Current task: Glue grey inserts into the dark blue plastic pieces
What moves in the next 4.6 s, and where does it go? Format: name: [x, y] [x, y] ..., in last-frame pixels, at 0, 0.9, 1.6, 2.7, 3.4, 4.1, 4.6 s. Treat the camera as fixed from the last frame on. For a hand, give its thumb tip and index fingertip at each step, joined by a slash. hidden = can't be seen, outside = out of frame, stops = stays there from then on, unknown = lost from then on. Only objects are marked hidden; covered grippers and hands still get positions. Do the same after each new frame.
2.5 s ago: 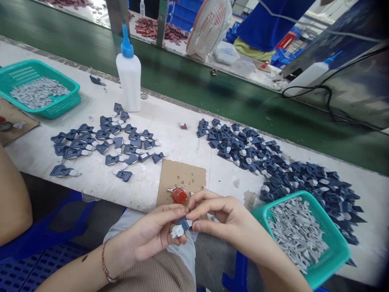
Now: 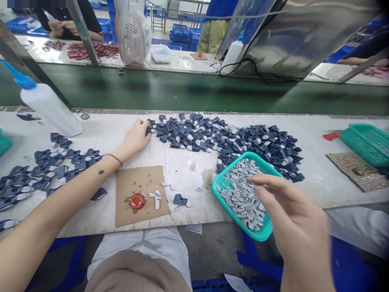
dark blue plastic piece: [149, 130] [137, 154] [117, 190] [98, 213] [106, 212] [106, 211] [112, 208]
left hand: [149, 133]/[151, 128] [137, 159]/[139, 154] [115, 190]/[126, 179] [94, 210]/[101, 204] [103, 213]/[105, 207] [106, 212]/[107, 207] [111, 210]/[113, 204]
right hand: [250, 183]/[244, 180] [232, 179]/[230, 182] [229, 178]/[228, 174] [134, 196]/[131, 201] [133, 195]/[130, 203] [131, 196]/[129, 206] [123, 200]/[127, 199]

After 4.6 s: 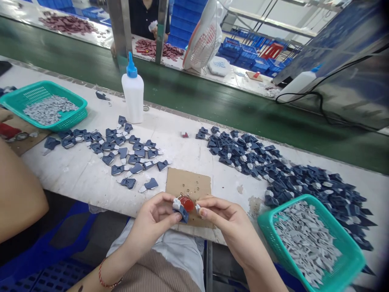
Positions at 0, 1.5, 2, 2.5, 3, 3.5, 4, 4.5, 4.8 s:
dark blue plastic piece: [181, 210] [199, 222] [186, 201] [154, 147] hidden hidden hidden hidden hidden
dark blue plastic piece: hidden hidden hidden [205, 136] [205, 136] [206, 141] [182, 181] [176, 210] [179, 213]
small grey insert: [198, 208] [204, 230] [186, 209] hidden hidden hidden hidden hidden hidden
left hand: [184, 213]/[178, 205] [198, 227]/[202, 215] [191, 209]/[191, 192] [157, 148]/[159, 141] [202, 140]/[204, 137] [207, 144]/[208, 141] [185, 180]/[180, 175] [182, 212]/[172, 206] [183, 219]/[178, 204]
right hand: [197, 207]/[194, 206] [203, 235]/[212, 231] [206, 220]/[199, 215] [233, 224]/[226, 223] unknown

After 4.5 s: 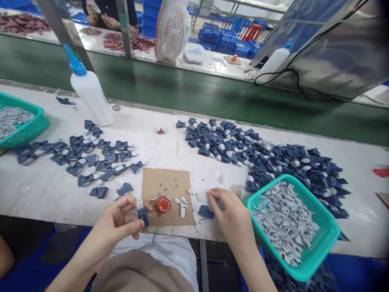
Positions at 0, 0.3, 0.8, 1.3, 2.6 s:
small grey insert: hidden [209, 191] [182, 199] [162, 203] [160, 209]
left hand: [148, 215]/[140, 210] [151, 222]/[149, 205] [141, 217]/[138, 211] [138, 216]/[136, 210] [149, 215]/[145, 208]
right hand: [212, 194]/[208, 196] [212, 194]/[209, 191] [187, 199]/[185, 199] [165, 202]/[161, 210] [159, 210]/[159, 207]

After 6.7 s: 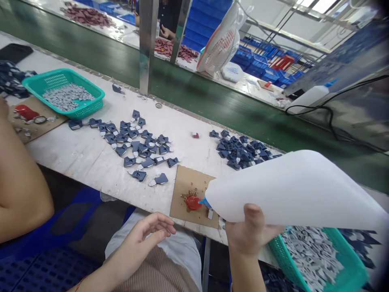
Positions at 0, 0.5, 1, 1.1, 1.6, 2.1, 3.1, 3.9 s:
white glue bottle with blue nozzle: [292, 193] [292, 195] [289, 194] [289, 195] [291, 198] [217, 240] [169, 95] [168, 92]
left hand: [168, 228]/[174, 225] [166, 225]/[173, 224] [167, 225]/[172, 225] [167, 225]/[173, 225] [167, 224]/[173, 225] [189, 205]/[208, 224] [175, 98]/[165, 79] [225, 138]/[224, 134]
right hand: [242, 196]/[272, 182] [241, 198]/[273, 182] [235, 196]/[265, 183] [237, 198]/[266, 183] [245, 198]/[296, 181] [219, 235]/[216, 240] [297, 233]/[285, 229] [285, 254]/[282, 249]

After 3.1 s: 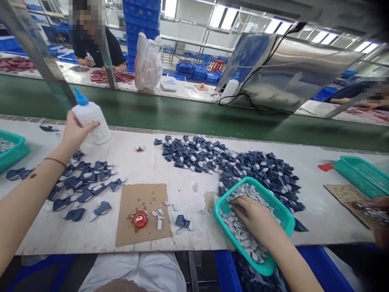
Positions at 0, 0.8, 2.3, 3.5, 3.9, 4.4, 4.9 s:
dark blue plastic piece: [158, 142] [158, 140] [110, 227] [122, 233] [129, 218] [114, 168] [100, 161]
small grey insert: hidden [209, 227] [133, 215] [129, 239] [131, 226] hidden hidden
left hand: [101, 122]/[84, 109] [163, 142]/[162, 139] [109, 228]/[110, 222] [127, 239]/[129, 227] [134, 226]/[138, 207] [117, 169]/[120, 161] [149, 154]/[152, 150]
right hand: [234, 205]/[228, 205] [214, 232]/[212, 228] [136, 215]/[132, 216] [123, 242]/[135, 235] [140, 229]/[140, 225] [227, 201]/[228, 199] [227, 198]/[228, 201]

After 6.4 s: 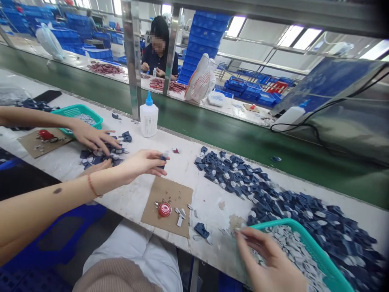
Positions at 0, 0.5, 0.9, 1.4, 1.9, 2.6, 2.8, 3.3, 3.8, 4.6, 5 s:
dark blue plastic piece: [163, 160] [141, 207] [146, 207] [146, 205] [147, 204] [154, 202] [154, 204] [159, 203] [138, 161] [134, 155] [134, 155]
small grey insert: hidden hidden [206, 209] [167, 207] [164, 204] [157, 204] [156, 206] [160, 209] hidden hidden hidden
left hand: [170, 162]/[171, 161] [144, 205]/[150, 201] [148, 206]/[153, 203] [149, 207]/[152, 202] [148, 206]/[151, 201] [155, 206]/[156, 202] [156, 209]/[158, 203] [162, 215]/[168, 198] [143, 164]/[143, 158] [172, 148]/[173, 146] [204, 133]/[203, 129]

